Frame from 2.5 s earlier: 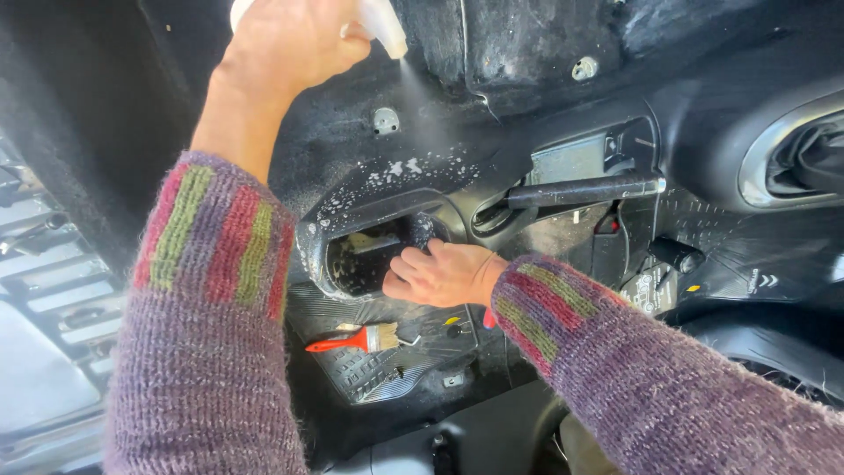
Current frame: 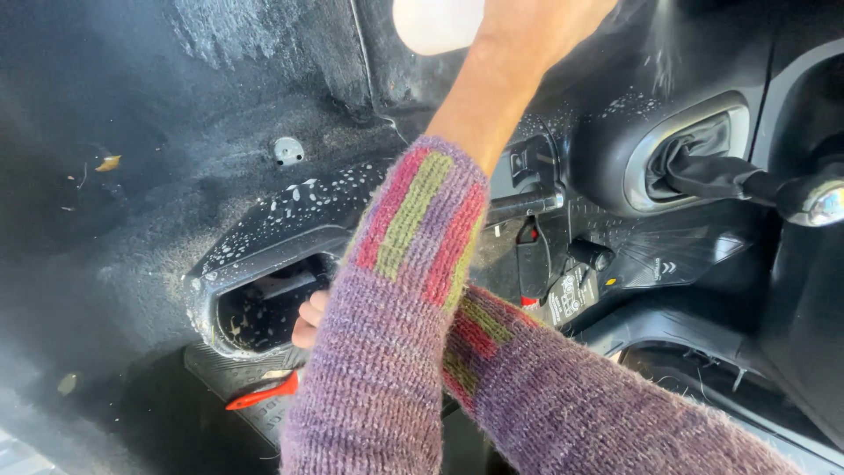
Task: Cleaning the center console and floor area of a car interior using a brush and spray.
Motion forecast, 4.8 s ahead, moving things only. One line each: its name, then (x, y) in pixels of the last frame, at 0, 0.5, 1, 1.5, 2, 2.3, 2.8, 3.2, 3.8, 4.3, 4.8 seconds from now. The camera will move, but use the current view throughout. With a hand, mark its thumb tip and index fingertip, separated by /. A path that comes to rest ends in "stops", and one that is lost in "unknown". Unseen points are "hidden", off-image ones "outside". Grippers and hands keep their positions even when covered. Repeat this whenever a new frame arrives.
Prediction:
white spray bottle: hidden hidden (264, 57) outside outside (55, 307) (349, 366) (365, 373) stops
red-handled paintbrush: (274, 389) (274, 389) (274, 389) (274, 389) (274, 389) (274, 389) (274, 389) (274, 389) (43, 394) (184, 196) (159, 174)
right hand: (389, 299)/(385, 288) (345, 314)/(342, 302) (332, 324)/(332, 313) (335, 318)/(328, 311) (332, 313)/(329, 309) (326, 315)/(332, 315) (314, 320)/(326, 313) (321, 322)/(333, 312) (324, 317)/(328, 312) (321, 326)/(323, 313) (310, 330)/(324, 315)

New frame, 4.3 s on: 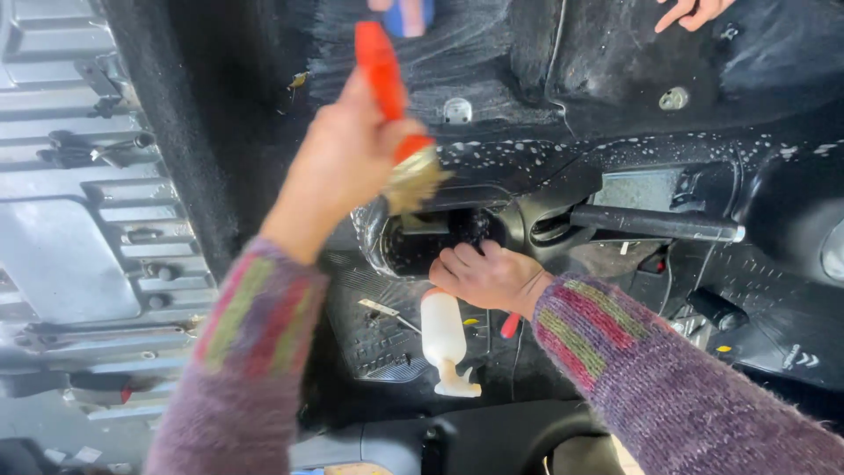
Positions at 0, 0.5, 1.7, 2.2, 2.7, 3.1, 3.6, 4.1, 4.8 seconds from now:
red-handled paintbrush: (397, 121) (367, 102) (515, 115) (538, 102) (537, 87) (693, 78) (616, 108) (537, 168) (482, 187)
left hand: (407, 126)/(388, 92) (394, 111)/(375, 71) (549, 118)/(537, 83) (568, 103)/(552, 75) (573, 80)/(557, 62) (690, 96)/(684, 63) (625, 123)/(627, 98) (561, 182)/(565, 177) (460, 185)/(469, 180)
right hand: (438, 276)/(445, 265) (429, 276)/(446, 267) (446, 273)/(449, 267) (444, 272)/(447, 265) (432, 283)/(434, 277) (434, 289)/(423, 278) (443, 268)/(445, 262) stops

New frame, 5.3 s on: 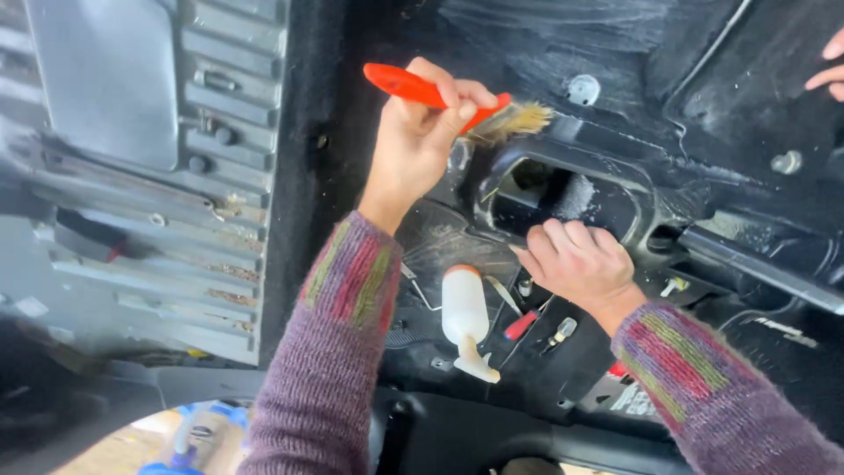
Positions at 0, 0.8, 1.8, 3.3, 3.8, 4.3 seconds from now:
red-handled paintbrush: (462, 106) (437, 99) (450, 182) (564, 351) (494, 447) (460, 406)
left hand: (452, 124)/(436, 123) (431, 101)/(417, 98) (447, 177)/(435, 169) (570, 353)/(568, 355) (505, 453)/(508, 449) (467, 411)/(466, 399)
right hand: (519, 244)/(542, 243) (531, 240)/(553, 231) (535, 238)/(555, 225) unknown

